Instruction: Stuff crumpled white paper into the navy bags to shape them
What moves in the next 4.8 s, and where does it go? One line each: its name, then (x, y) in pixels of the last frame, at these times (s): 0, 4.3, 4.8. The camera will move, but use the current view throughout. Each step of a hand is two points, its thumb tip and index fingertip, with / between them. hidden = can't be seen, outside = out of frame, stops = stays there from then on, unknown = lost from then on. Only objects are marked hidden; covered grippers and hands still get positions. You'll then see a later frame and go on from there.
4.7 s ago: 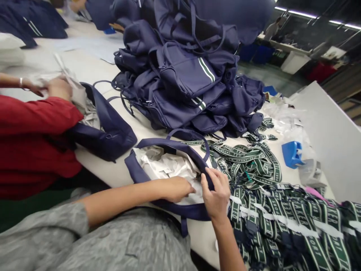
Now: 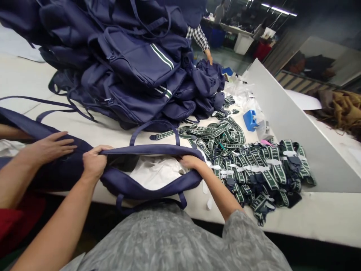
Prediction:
navy bag: (152, 175) (160, 164) (158, 165)
right hand: (179, 162)/(179, 163) (192, 164)/(191, 157) (194, 167)/(192, 162)

